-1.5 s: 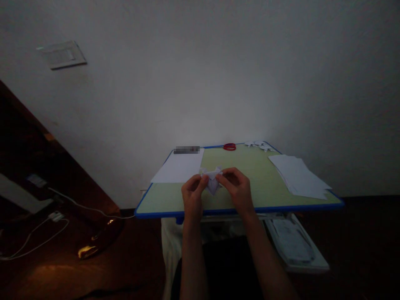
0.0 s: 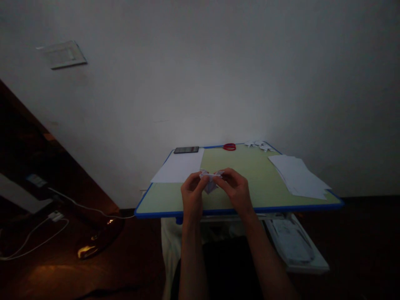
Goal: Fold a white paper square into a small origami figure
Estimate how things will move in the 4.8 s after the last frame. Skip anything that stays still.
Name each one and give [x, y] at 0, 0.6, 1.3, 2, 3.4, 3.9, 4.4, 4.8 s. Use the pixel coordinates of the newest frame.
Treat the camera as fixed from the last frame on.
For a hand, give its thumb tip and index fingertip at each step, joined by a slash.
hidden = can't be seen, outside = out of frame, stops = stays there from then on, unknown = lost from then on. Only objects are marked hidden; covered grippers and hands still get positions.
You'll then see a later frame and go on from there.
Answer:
white folded origami paper: [211, 181] [211, 182] [211, 181] [212, 181] [211, 177] [213, 175] stops

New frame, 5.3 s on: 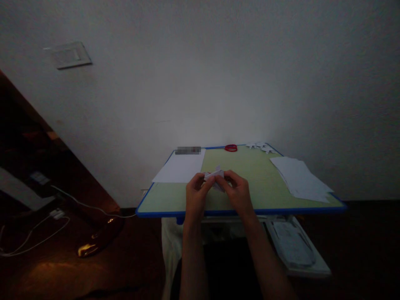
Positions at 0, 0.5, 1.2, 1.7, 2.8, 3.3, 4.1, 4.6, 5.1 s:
white folded origami paper: [214, 177] [212, 177] [210, 179] [208, 178] [208, 177] [207, 177] [206, 172] stops
left hand: [214, 178]/[212, 177] [209, 175]/[207, 180] [211, 176]/[206, 175] [206, 175]/[202, 174] [207, 175]/[204, 176] [204, 174]/[200, 175] [211, 176]/[208, 175] [210, 175]/[207, 172] [205, 173]/[203, 174]
right hand: [216, 176]/[215, 179] [218, 176]/[216, 175] [216, 177]/[214, 175] [213, 180]/[212, 173] [214, 178]/[213, 178] [210, 182]/[210, 177] [214, 179]/[213, 177] [215, 177]/[215, 176] [222, 171]/[219, 175]

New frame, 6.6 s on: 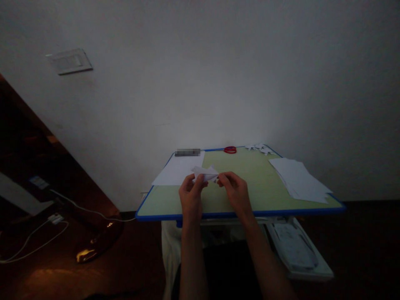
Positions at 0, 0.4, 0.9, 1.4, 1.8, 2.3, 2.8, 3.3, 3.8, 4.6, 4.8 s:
left hand: [203, 175]/[200, 176] [203, 175]/[203, 177] [204, 177]/[204, 176] [205, 177]/[205, 177] [207, 177]/[206, 177] [205, 177]/[206, 178] [206, 177]/[207, 178] [207, 177]/[207, 177] [211, 179]/[210, 178] [211, 180]/[209, 181] [208, 177]/[209, 182]

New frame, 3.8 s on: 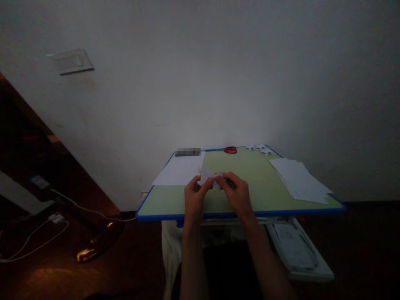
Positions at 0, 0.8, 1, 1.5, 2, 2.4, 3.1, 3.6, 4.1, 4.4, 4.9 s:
left hand: [212, 179]/[210, 178] [211, 180]/[209, 181] [209, 177]/[210, 182] [208, 178]/[207, 186] [207, 178]/[207, 187] [207, 176]/[207, 178] [210, 178]/[207, 170] [207, 178]/[204, 176] [212, 180]/[208, 176] [217, 183]/[211, 176] [218, 184]/[212, 182]
right hand: [216, 178]/[216, 181] [215, 179]/[213, 180] [217, 176]/[213, 177] [217, 176]/[215, 174] [215, 179]/[214, 177] [218, 176]/[218, 174] [222, 172]/[223, 173] [219, 176]/[211, 178] [215, 179]/[216, 180] [218, 176]/[218, 177] [219, 176]/[221, 182]

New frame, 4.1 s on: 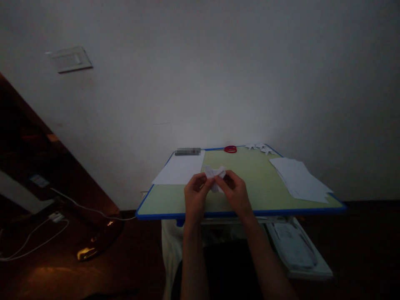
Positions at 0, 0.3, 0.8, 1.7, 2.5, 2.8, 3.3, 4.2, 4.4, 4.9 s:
white folded origami paper: [214, 176] [215, 177] [216, 177] [216, 178] [215, 179] [214, 180] [214, 180] [212, 181] [211, 181] [208, 182]
right hand: [215, 178]/[216, 179] [218, 175]/[218, 177] [220, 175]/[222, 181] [217, 178]/[219, 173] [215, 178]/[217, 175] [216, 178]/[217, 174] [216, 178]/[217, 175] [215, 180]/[213, 177] [214, 181]/[212, 178] [209, 191]/[208, 177]

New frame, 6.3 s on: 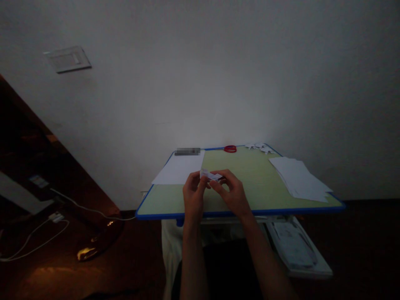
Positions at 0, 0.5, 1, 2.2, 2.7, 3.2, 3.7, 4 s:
left hand: [206, 177]/[205, 175] [204, 175]/[205, 179] [210, 179]/[205, 176] [210, 178]/[208, 178] [215, 183]/[215, 174] [212, 179]/[211, 177] [210, 177]/[208, 176] [209, 177]/[206, 176]
right hand: [210, 182]/[211, 175] [209, 182]/[210, 180] [214, 179]/[213, 175] [215, 178]/[215, 175] [219, 175]/[218, 170] [219, 172]/[212, 180] [214, 177]/[213, 180] [213, 177]/[213, 177]

